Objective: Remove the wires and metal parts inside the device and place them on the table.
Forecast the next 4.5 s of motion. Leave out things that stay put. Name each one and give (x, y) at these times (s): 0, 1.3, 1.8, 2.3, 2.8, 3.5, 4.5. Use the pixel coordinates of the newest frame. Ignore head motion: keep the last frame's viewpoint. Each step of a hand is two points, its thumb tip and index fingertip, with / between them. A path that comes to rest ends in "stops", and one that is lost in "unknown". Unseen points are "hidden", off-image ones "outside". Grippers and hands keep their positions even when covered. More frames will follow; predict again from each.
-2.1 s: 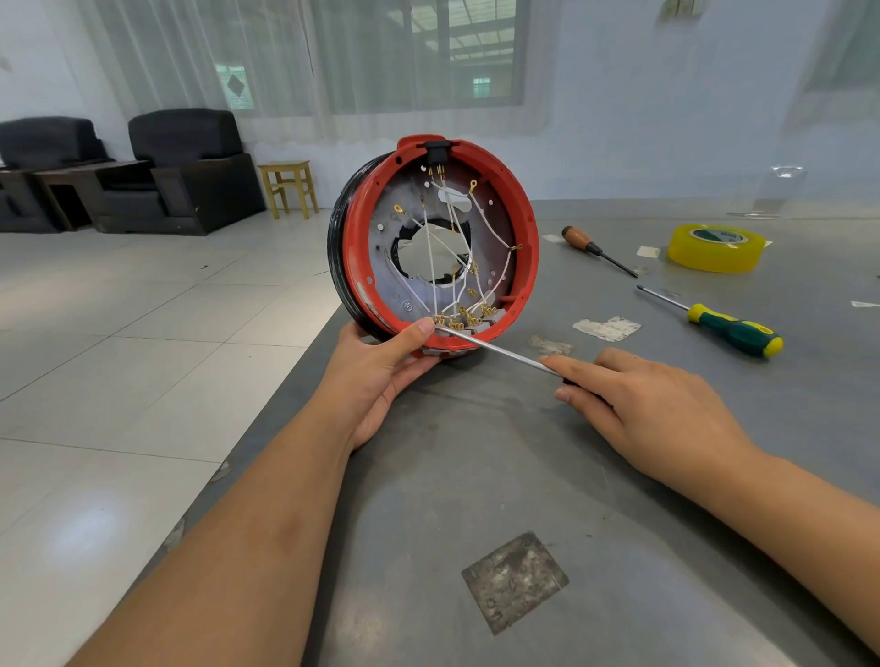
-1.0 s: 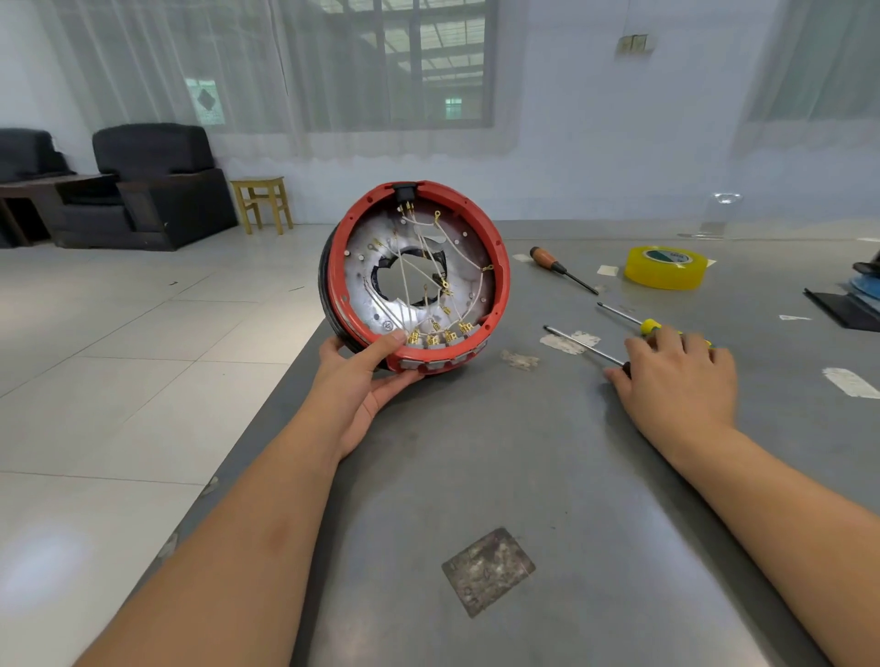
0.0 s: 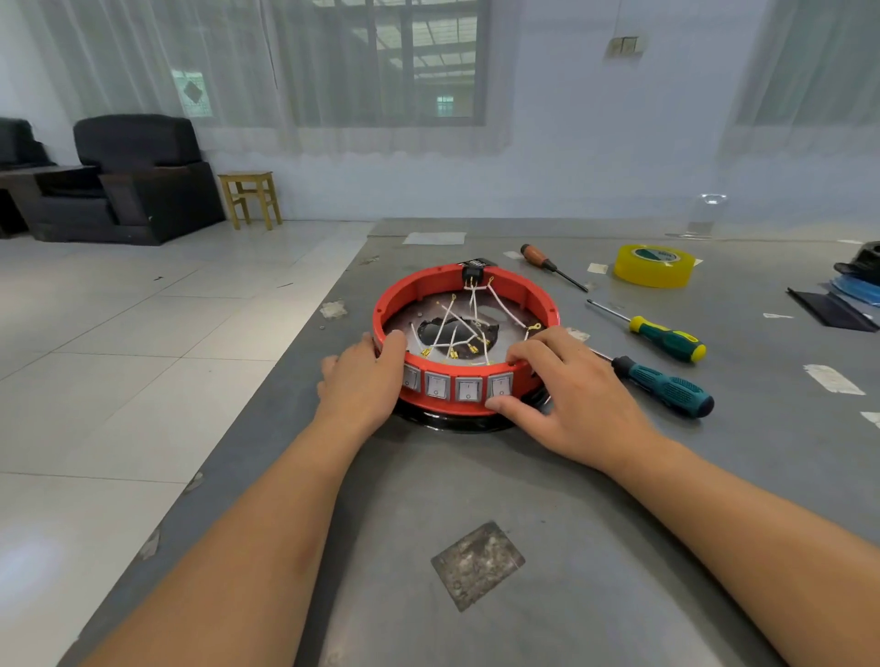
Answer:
round red and black device housing: (465, 344) (469, 367) stops
white wire with several brass terminals: (452, 344) (430, 346) (428, 339) (425, 332) (460, 329) (464, 313) (455, 313)
left hand: (389, 332)/(399, 363) (393, 334)/(416, 331) (414, 333)/(417, 342) (374, 322)/(389, 332) (419, 333)/(426, 342) (406, 305)/(410, 313) (408, 314)/(413, 314)
right hand: (491, 397)/(508, 357) (435, 345)/(431, 348) (426, 330)/(415, 316) (434, 287)/(445, 324) (481, 319)/(480, 328) (434, 322)/(437, 328) (454, 323)/(457, 323)

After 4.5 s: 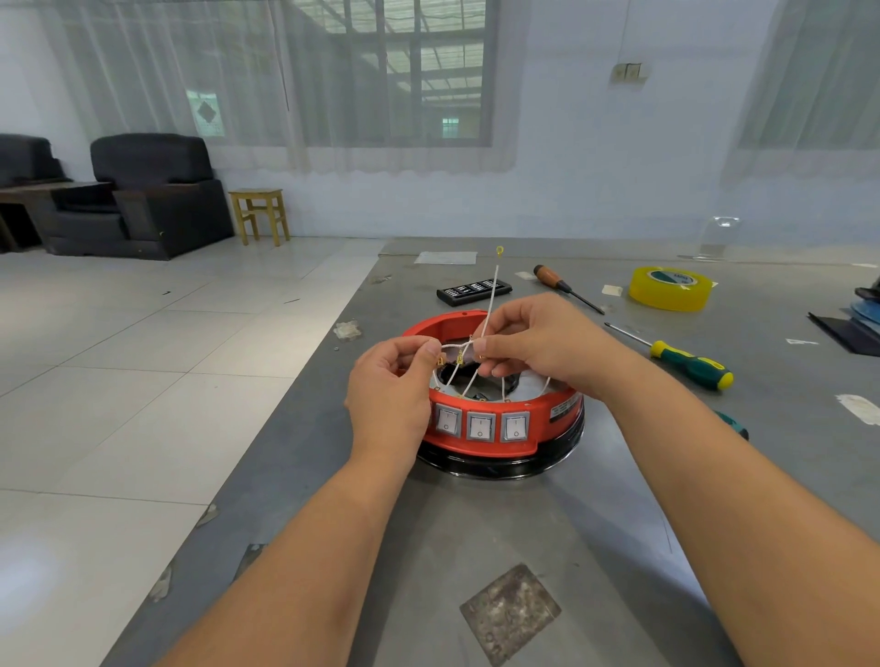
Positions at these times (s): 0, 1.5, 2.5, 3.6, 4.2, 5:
round red and black device housing: (490, 393) (490, 393) (473, 359) (474, 371) stops
teal and black screwdriver: (729, 422) (729, 422) (729, 422) (704, 449) (676, 441) (662, 418)
green and yellow screwdriver: (672, 356) (672, 356) (672, 356) (686, 421) stops
white wire with several brass terminals: (477, 338) (463, 339) (660, 355) (704, 379) (700, 359) (642, 332)
left hand: (430, 339)/(436, 339) (451, 339)/(442, 339) (529, 399)/(523, 366) (747, 508)/(694, 425) (689, 391)/(663, 365) (680, 392)/(677, 391)
right hand: (477, 349)/(479, 349) (462, 350)/(460, 336) (664, 365)/(671, 371) (714, 379)/(706, 389) (703, 367)/(701, 369) (653, 325)/(650, 324)

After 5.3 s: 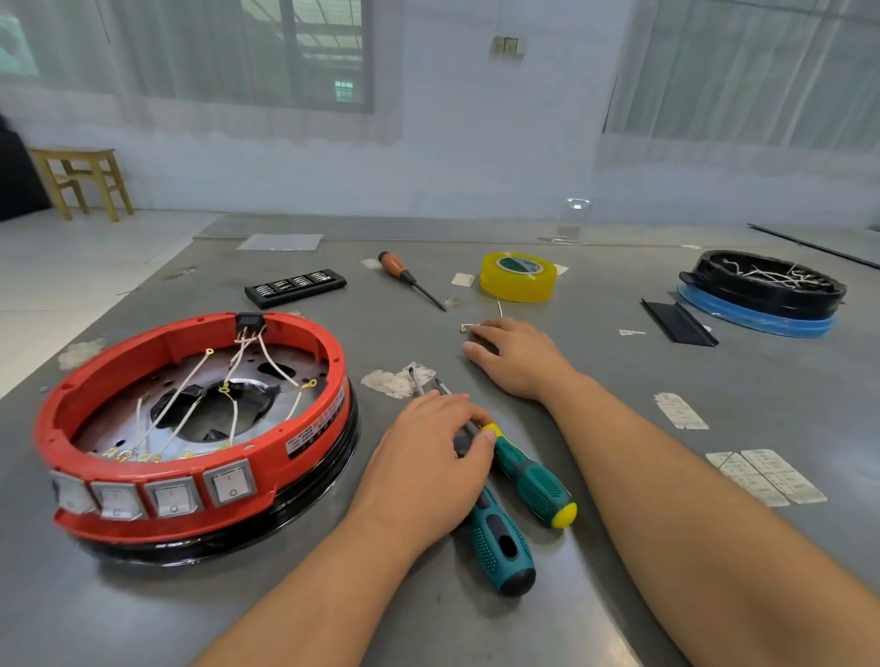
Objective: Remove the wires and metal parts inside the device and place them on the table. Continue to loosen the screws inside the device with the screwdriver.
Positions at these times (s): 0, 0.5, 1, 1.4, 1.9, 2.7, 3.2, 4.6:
round red and black device housing: (198, 433) (198, 433) (198, 433) (192, 416) (197, 422) (214, 387) (234, 351) (233, 277)
teal and black screwdriver: (467, 447) (471, 469) (465, 462) (465, 462) (465, 462) (447, 434) (393, 426) (392, 389)
green and yellow screwdriver: (506, 451) (506, 451) (503, 449) (541, 425) (538, 415) (509, 471) stops
left hand: (488, 423)/(493, 416) (481, 426)/(485, 411) (380, 484)/(410, 451) (229, 494)/(240, 439) (210, 533)/(204, 457) (232, 526)/(219, 442) (240, 494)/(232, 439) (242, 409)/(236, 371)
right hand: (467, 343)/(471, 328) (510, 356)/(494, 360) (493, 457)/(476, 421) (529, 421)/(527, 386) (549, 420)/(537, 401) (422, 412)/(431, 439) (315, 390)/(348, 408) (351, 394)/(357, 380)

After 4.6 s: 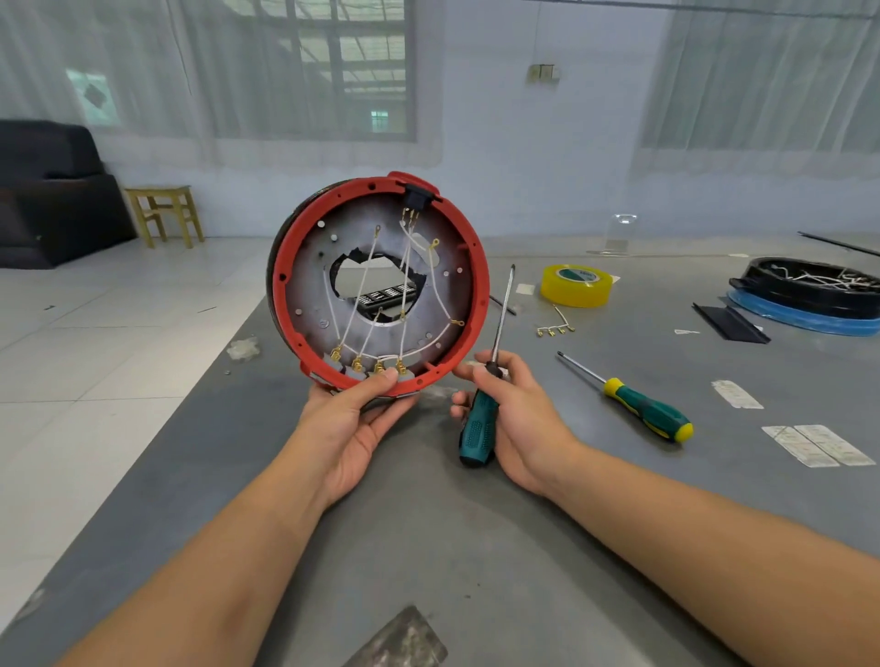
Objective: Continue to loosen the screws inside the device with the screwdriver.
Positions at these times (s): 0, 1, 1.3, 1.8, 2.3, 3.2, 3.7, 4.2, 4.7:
round red and black device housing: (378, 285) (310, 282) (319, 283) (340, 284) (340, 287) (347, 289) (353, 290) (342, 291) (328, 288)
teal and black screwdriver: (492, 371) (463, 382) (466, 327) (455, 280) (481, 287) (491, 341) (492, 384) (477, 402) (470, 406)
left hand: (399, 378)/(380, 355) (344, 361)/(325, 353) (350, 362)/(328, 353) (358, 366)/(334, 353) (356, 372)/(339, 357) (362, 377)/(331, 355) (359, 384)/(326, 351) (348, 387)/(331, 363) (341, 381)/(329, 362)
right hand: (470, 370)/(473, 361) (491, 406)/(470, 365) (506, 338)/(516, 302) (487, 245)/(512, 231) (516, 252)/(545, 222) (520, 330)/(531, 316) (524, 395)/(500, 382) (502, 415)/(476, 386) (495, 421)/(474, 397)

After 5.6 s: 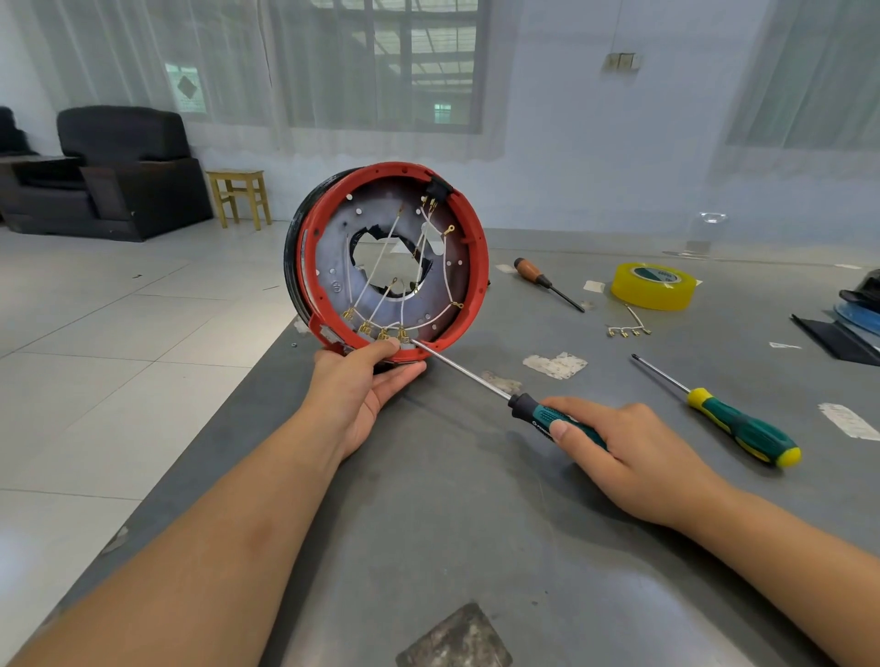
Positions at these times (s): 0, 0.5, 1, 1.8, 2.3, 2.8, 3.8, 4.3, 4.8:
round red and black device housing: (388, 263) (391, 264) (416, 271) (419, 275) (408, 275) (397, 273) (375, 264) (360, 261) (357, 260)
teal and black screwdriver: (523, 406) (529, 396) (537, 391) (544, 393) (542, 395) (531, 397) (522, 401) (511, 406) (510, 408)
left hand: (399, 348)/(386, 341) (400, 345)/(368, 328) (401, 340)/(372, 332) (389, 367)/(378, 351) (391, 375)/(364, 346) (389, 371)/(373, 348) (379, 365)/(374, 354) (374, 360)/(374, 355) (373, 357)/(374, 353)
right hand: (554, 421)/(531, 404) (568, 399)/(542, 399) (574, 397)/(558, 389) (581, 392)/(565, 374) (576, 396)/(558, 379) (564, 406)/(545, 393) (558, 418)/(533, 392) (553, 429)/(518, 403) (553, 419)/(515, 405)

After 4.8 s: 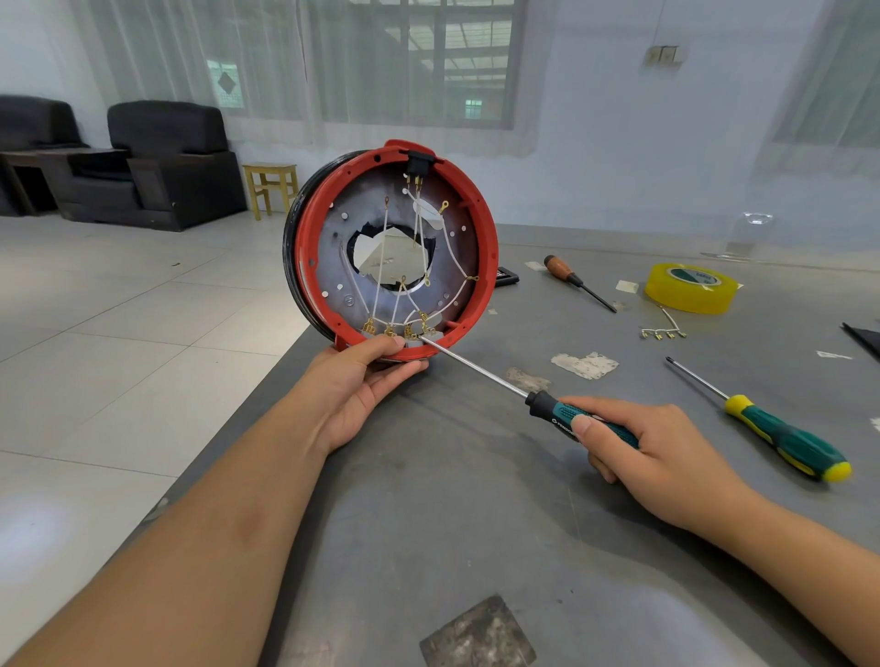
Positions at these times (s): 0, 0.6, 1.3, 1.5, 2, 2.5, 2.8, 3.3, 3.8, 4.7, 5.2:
round red and black device housing: (390, 252) (395, 253) (434, 266) (437, 268) (448, 268) (455, 269) (451, 269) (423, 263) (416, 261) stops
teal and black screwdriver: (540, 404) (631, 351) (616, 385) (608, 387) stops
short white wire with brass ends: (414, 304) (414, 304) (414, 304) (414, 304) (419, 328) (429, 343) (420, 355) (565, 320) (588, 339) (585, 315) hidden
left hand: (403, 348)/(403, 344) (404, 346)/(401, 340) (423, 351)/(410, 338) (424, 350)/(410, 334) (428, 354)/(413, 330) (431, 357)/(411, 335) (430, 354)/(410, 334) (421, 331)/(416, 329) (416, 328)/(398, 323) stops
right hand: (585, 418)/(546, 402) (650, 369)/(641, 347) (629, 398)/(638, 384) (560, 396)/(573, 374) (457, 343)/(447, 324) (460, 333)/(454, 333) (459, 346)/(449, 341) (587, 313)/(576, 318) (603, 341)/(598, 334) (597, 330)/(596, 345) (599, 331)/(595, 342)

